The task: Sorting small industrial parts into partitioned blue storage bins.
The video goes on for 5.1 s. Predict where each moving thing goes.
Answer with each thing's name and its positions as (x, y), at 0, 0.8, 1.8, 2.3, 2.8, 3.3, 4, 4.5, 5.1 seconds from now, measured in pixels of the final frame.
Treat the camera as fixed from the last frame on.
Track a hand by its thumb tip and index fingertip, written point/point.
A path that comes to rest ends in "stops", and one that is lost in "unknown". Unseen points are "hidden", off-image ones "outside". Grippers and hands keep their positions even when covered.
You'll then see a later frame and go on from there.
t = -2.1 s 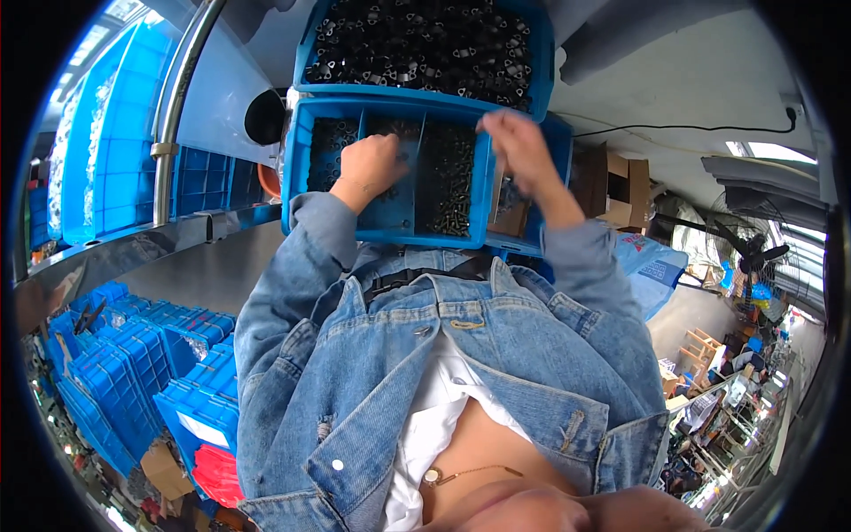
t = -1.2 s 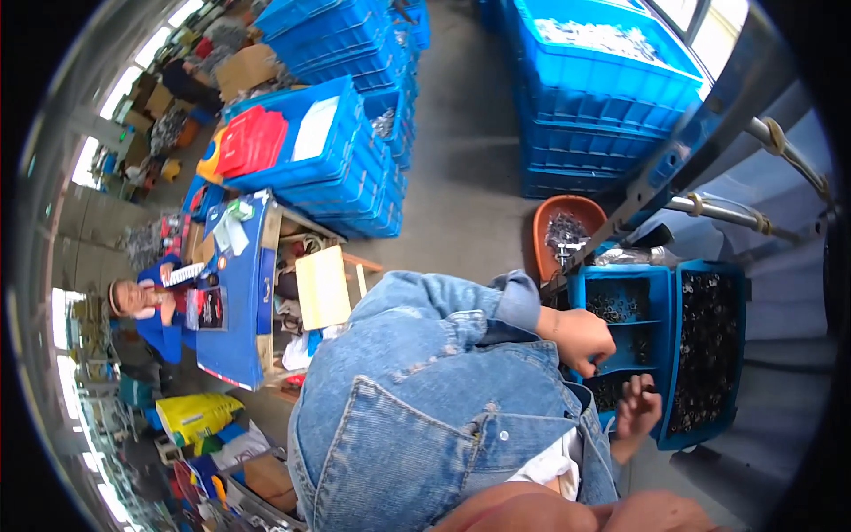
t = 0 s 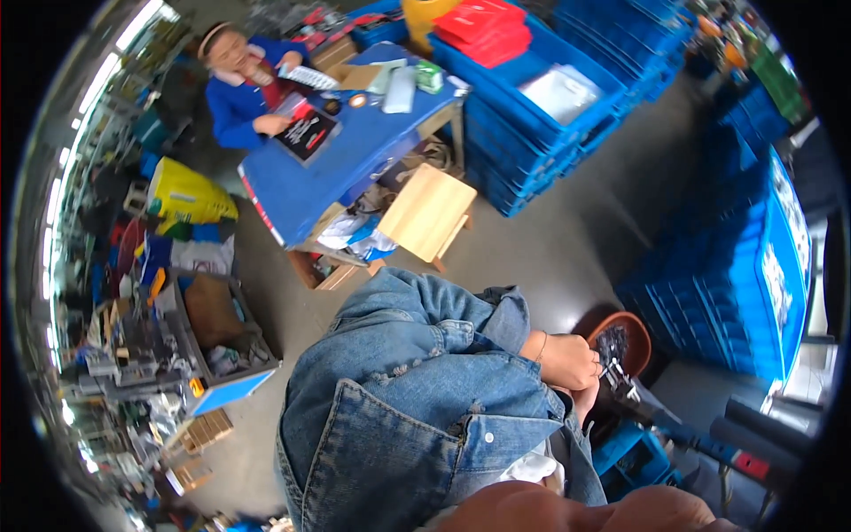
left hand: (575, 381)/(577, 373) (534, 315)/(530, 309) (578, 362)/(579, 356) (584, 391)/(589, 383) (604, 454)/(610, 453) (626, 391)/(641, 403) (615, 458)/(621, 464) (619, 432)/(619, 431) (630, 447)/(628, 446)
right hand: (591, 364)/(584, 354) (549, 301)/(539, 296) (588, 347)/(578, 334) (590, 367)/(580, 353) (622, 479)/(625, 465) (686, 451)/(681, 433) (544, 489)/(554, 493) (556, 492)/(558, 490) outside/(562, 529)

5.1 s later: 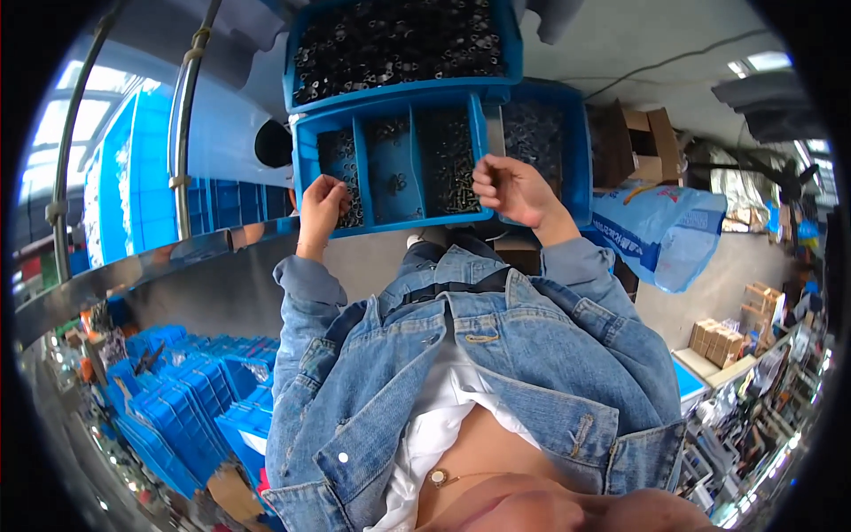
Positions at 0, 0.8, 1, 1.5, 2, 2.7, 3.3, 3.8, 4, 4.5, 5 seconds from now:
left hand: (340, 189)/(341, 190) (374, 197)/(376, 196) (379, 148)/(378, 147) (397, 163)/(390, 158) (409, 195)/(415, 183) (313, 251)/(298, 218) (322, 238)/(312, 214) (349, 196)/(349, 192) (346, 191)/(344, 192) (354, 167)/(363, 172) (394, 153)/(390, 150)
right hand: (490, 153)/(483, 175) (418, 44)/(428, 38) (434, 40)/(446, 58) (469, 148)/(451, 153) (459, 156)/(446, 162) (241, 127)/(243, 104) (448, 190)/(448, 168) (451, 200)/(445, 186) (445, 198)/(441, 188) (450, 193)/(449, 191) (434, 69)/(442, 81)

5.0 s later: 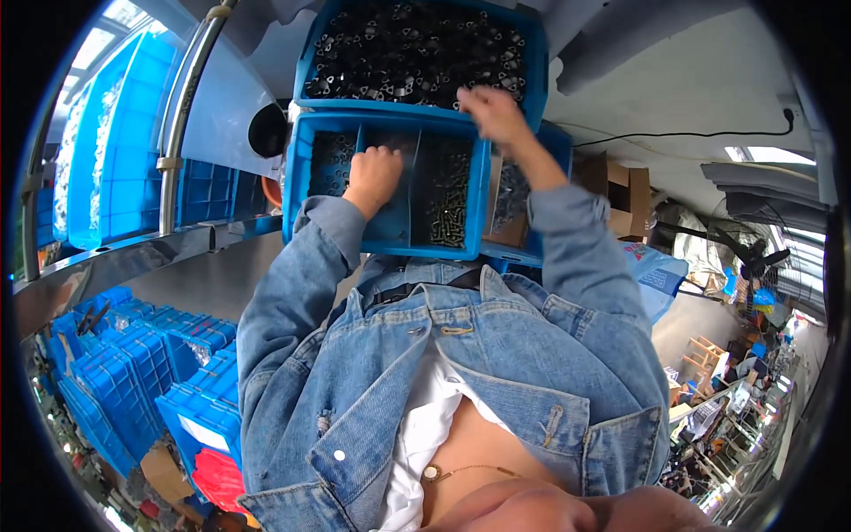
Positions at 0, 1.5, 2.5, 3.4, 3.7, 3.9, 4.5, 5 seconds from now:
left hand: (390, 167)/(386, 162) (339, 262)/(341, 252) (296, 238)/(295, 217) (376, 181)/(381, 179) (383, 202)/(381, 203) (377, 197)/(375, 198) (387, 199)/(389, 199) (391, 196)/(393, 194)
right hand: (459, 97)/(462, 110) (442, 186)/(424, 187) (439, 196)/(444, 183) (433, 222)/(425, 215) (435, 223)/(430, 221) (435, 222)/(432, 220) (438, 220)/(433, 216) (440, 220)/(436, 212)

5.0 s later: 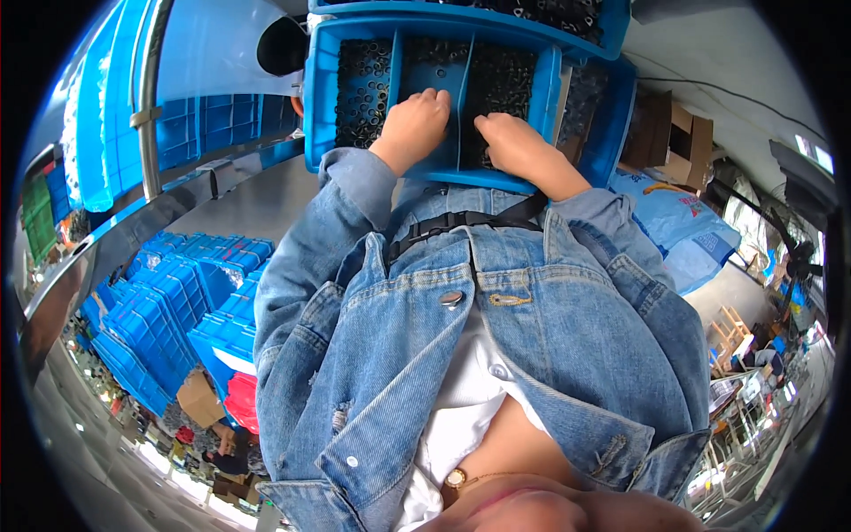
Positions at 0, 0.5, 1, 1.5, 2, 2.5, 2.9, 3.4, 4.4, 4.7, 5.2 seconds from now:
handful of small dark metal parts: hidden hidden (402, 127) (396, 142) (427, 109) (378, 63) hidden hidden hidden hidden hidden
left hand: (433, 111)/(435, 109) (368, 150)/(367, 153) (393, 105)/(410, 110) (376, 115)/(411, 105) (409, 89)/(435, 81) (362, 126)/(351, 104) (315, 182)/(298, 156) (318, 174)/(310, 141) (425, 94)/(429, 92) (413, 107)/(412, 106) (408, 105)/(406, 104)
right hand: (491, 140)/(487, 131) (427, 60)/(427, 55) outside outside (472, 94)/(442, 94) (375, 37)/(344, 53) (265, 18)/outside (534, 119)/(534, 107) (492, 146)/(491, 137) stops

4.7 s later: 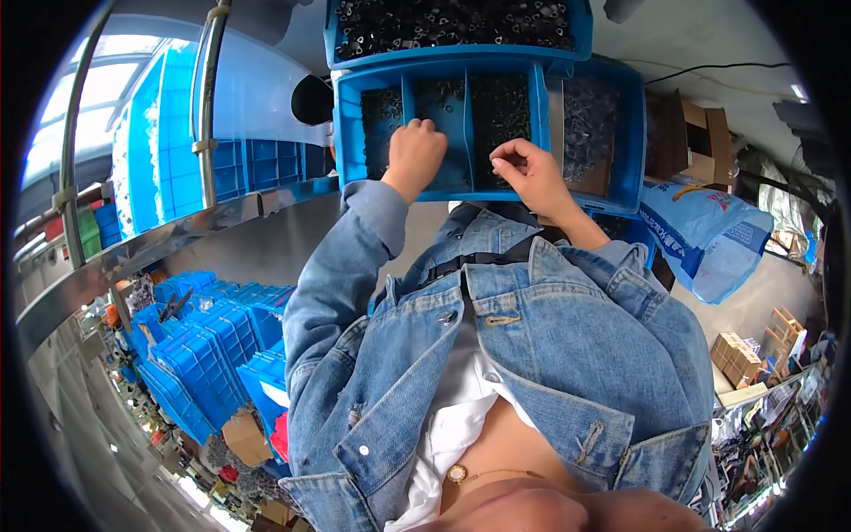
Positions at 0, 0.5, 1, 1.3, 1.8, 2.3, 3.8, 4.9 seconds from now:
left hand: (430, 144)/(430, 143) (428, 143)/(427, 143) (428, 133)/(434, 138) (427, 155)/(424, 155) (435, 137)/(441, 146) (458, 170)/(454, 166) (492, 134)/(502, 119) (359, 228)/(342, 192)
right hand: (497, 164)/(494, 158) (496, 166)/(493, 160) (499, 156)/(495, 150) (498, 154)/(495, 150) (511, 143)/(507, 138) (477, 6)/(475, 1) (505, 102)/(485, 105) (283, 68)/(280, 52)

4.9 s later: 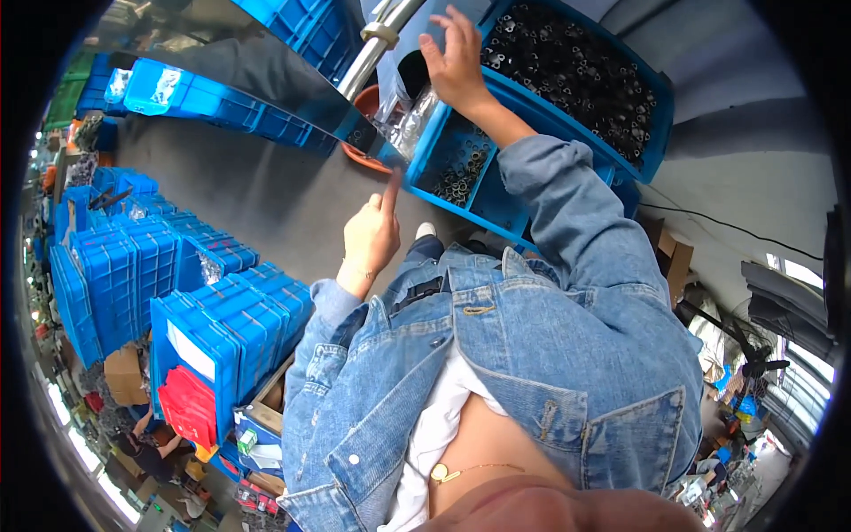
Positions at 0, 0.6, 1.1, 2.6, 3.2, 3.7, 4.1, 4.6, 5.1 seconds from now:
handful of small dark metal parts: hidden hidden hidden hidden hidden hidden (515, 166) (493, 148) hidden
left hand: (389, 218)/(397, 176) (384, 197)/(393, 156) (491, 174)/(493, 171) (483, 172)/(476, 166) (480, 178)/(478, 176) (494, 169)/(487, 164) (513, 139)/(526, 160) (512, 124)/(526, 143) (480, 171)/(477, 170)
right hand: (437, 31)/(442, 16) (589, 203)/(588, 192) (557, 216)/(561, 206) (485, 160)/(486, 161) (546, 196)/(546, 197) (564, 205)/(560, 204) (563, 148)/(565, 135) (578, 109)/(571, 99) (580, 97)/(579, 93)

